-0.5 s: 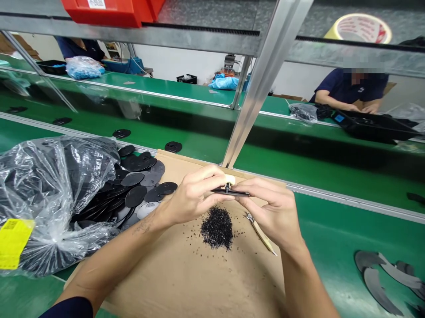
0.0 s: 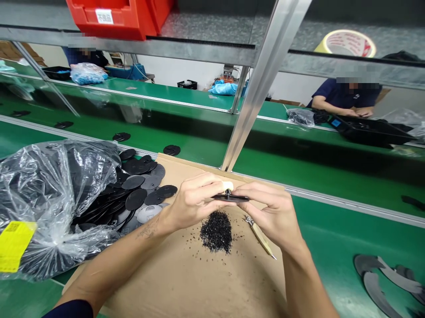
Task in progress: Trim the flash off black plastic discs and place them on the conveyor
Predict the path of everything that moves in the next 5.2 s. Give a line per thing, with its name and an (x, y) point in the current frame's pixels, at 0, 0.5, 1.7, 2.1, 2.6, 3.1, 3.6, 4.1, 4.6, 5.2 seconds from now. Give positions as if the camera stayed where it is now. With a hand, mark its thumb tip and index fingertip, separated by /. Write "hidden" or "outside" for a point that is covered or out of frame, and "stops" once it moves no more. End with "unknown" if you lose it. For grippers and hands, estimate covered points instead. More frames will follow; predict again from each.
cream-handled flush cutters: (259, 235) (259, 235) (259, 235) (259, 235) (259, 235) (259, 235) (247, 220) (234, 234) (235, 234) (237, 236)
black plastic disc assembly: (230, 198) (231, 199) (221, 219) (224, 225) (227, 221) (219, 197) (205, 212) (212, 225) (213, 228) (213, 231)
left hand: (233, 201)/(235, 190) (232, 199)/(238, 188) (235, 209)/(233, 210) (231, 212)/(230, 220) (233, 209)/(235, 215) (230, 197)/(226, 185) (211, 213)/(214, 206) (213, 228)/(218, 221) (214, 231)/(219, 224) (212, 230)/(220, 225)
right hand: (236, 192)/(227, 197) (236, 194)/(228, 198) (244, 221)/(239, 214) (237, 221)/(232, 218) (243, 217)/(239, 215) (236, 203)/(238, 195) (244, 219)/(242, 209) (227, 233)/(224, 218) (229, 232)/(224, 222) (232, 232)/(228, 222)

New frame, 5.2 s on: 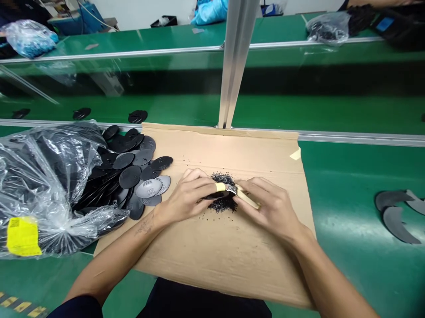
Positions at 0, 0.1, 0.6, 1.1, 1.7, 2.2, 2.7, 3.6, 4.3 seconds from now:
cream-handled flush cutters: (244, 196) (247, 194) (254, 204) (249, 199) (246, 199) (255, 187) (263, 176) (306, 165) (267, 171)
black plastic disc assembly: (218, 194) (216, 188) (222, 196) (223, 198) (217, 197) (218, 186) (219, 177) (190, 152) (197, 157)
left hand: (216, 194)/(224, 187) (216, 192)/(222, 182) (216, 193)/(225, 188) (214, 194)/(224, 190) (225, 199)/(228, 191) (227, 204)/(222, 196) (213, 172)/(217, 171) (195, 162)/(187, 149) (195, 161)/(195, 151)
right hand: (238, 193)/(234, 182) (237, 193)/(235, 185) (240, 200)/(240, 196) (246, 194)/(238, 189) (243, 199)/(234, 190) (201, 184)/(198, 162) (252, 175)/(253, 170) (304, 173)/(303, 154) (270, 179)/(259, 163)

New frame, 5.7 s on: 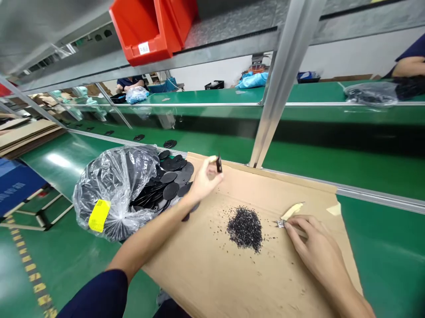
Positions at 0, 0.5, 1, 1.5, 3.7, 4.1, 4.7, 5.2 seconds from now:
cream-handled flush cutters: (291, 217) (294, 220) (295, 222) (286, 227) stops
black plastic disc assembly: (219, 164) (224, 152) (222, 154) (202, 151) stops
black plastic disc: (196, 185) (196, 185) (196, 185) hidden (195, 184) (225, 178) (232, 179) (248, 175)
curved black plastic piece: outside outside outside outside hidden outside (270, 191) (262, 187)
left hand: (224, 171)/(219, 155) (228, 152)/(226, 148) (227, 151)/(224, 148) (228, 213)/(220, 209) (197, 189)/(198, 181) (234, 190)/(227, 177) (248, 176)/(245, 165) (248, 172)/(249, 158)
right hand: (289, 222)/(287, 225) (294, 224)/(290, 229) (295, 225)/(291, 232) (285, 230)/(289, 237) unknown

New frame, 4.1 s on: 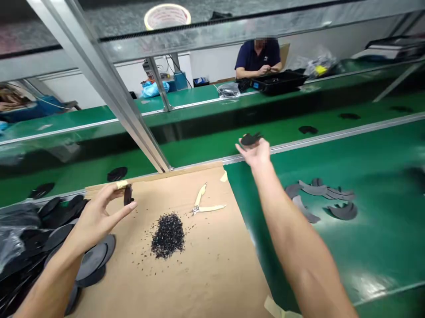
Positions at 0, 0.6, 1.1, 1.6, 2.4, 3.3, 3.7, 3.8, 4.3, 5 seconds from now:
black plastic disc: (127, 194) (125, 195) (139, 184) (133, 181) (149, 190) (149, 190) (145, 190) (143, 195) (144, 197) (149, 197)
curved black plastic piece: (250, 140) (96, 188) (80, 188) (76, 190) (114, 190) (92, 191) (83, 186) (80, 190) (84, 193) (92, 192)
left hand: (134, 203)/(129, 192) (130, 186)/(129, 176) (127, 181)/(123, 168) (120, 177)/(115, 172) (138, 187)/(141, 175) (136, 189)/(143, 175) (135, 190)/(137, 175) (133, 195)/(136, 181) (134, 196)/(135, 186) (140, 197)/(140, 185)
right hand: (263, 130)/(254, 133) (138, 177)/(152, 174) (131, 186)/(141, 179) (128, 188)/(138, 179) (135, 187)/(145, 185) (139, 186)/(137, 188) (138, 188)/(131, 190) (138, 190)/(126, 190) (141, 190)/(125, 189) (148, 191)/(131, 190)

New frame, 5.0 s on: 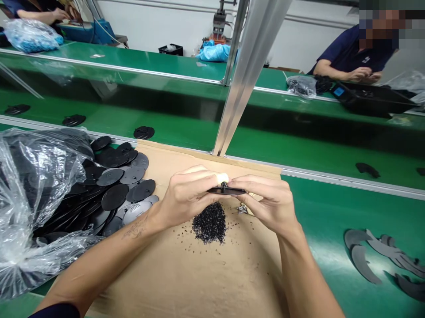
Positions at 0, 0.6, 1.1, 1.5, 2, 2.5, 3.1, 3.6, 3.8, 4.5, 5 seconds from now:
cream-handled flush cutters: (244, 208) (244, 208) (244, 208) (248, 207) (226, 224) (217, 224) (227, 222) (212, 251) (235, 230) (226, 229) (226, 230)
black plastic disc: (224, 191) (225, 188) (218, 189) (189, 195) (184, 212) (186, 217) (184, 217) (202, 230) (203, 227) (202, 229) (202, 231)
curved black plastic piece: (233, 192) (234, 190) (226, 188) (197, 201) (193, 216) (195, 222) (195, 223) (208, 233) (212, 231) (211, 234) (211, 235)
left hand: (227, 192)/(234, 180) (230, 193)/(235, 180) (228, 191)/(235, 179) (200, 189)/(197, 183) (196, 216)/(196, 205) (199, 221)/(198, 211) (197, 220)/(198, 206) (194, 227)/(207, 221) (193, 223)/(207, 219) (200, 229)/(207, 222) (203, 231)/(208, 223)
right hand: (233, 188)/(225, 183) (234, 188)/(226, 185) (234, 185)/(225, 186) (246, 210)/(239, 187) (219, 219)/(214, 207) (212, 224)/(211, 212) (218, 223)/(220, 211) (217, 236)/(211, 235) (227, 226)/(225, 218) (223, 221)/(219, 215) (225, 220)/(220, 220)

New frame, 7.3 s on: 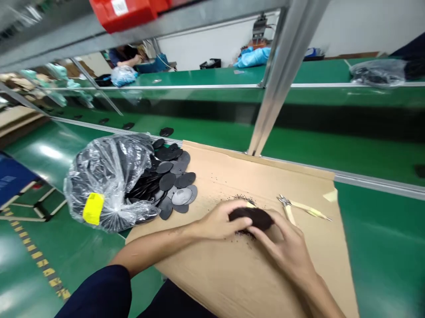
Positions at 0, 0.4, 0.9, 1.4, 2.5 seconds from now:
black plastic disc: (249, 218) (255, 223) (224, 142) (219, 143) (215, 144)
curved black plastic piece: (262, 220) (269, 228) (228, 144) (223, 144) (220, 145)
left hand: (250, 214)/(252, 210) (262, 219)/(259, 214) (228, 140)/(225, 137) (220, 143)/(216, 139) (215, 197)/(222, 193)
right hand: (254, 221)/(255, 211) (274, 218)/(264, 215) (277, 218)/(269, 218) (271, 218)/(265, 221) (363, 193)/(368, 194)

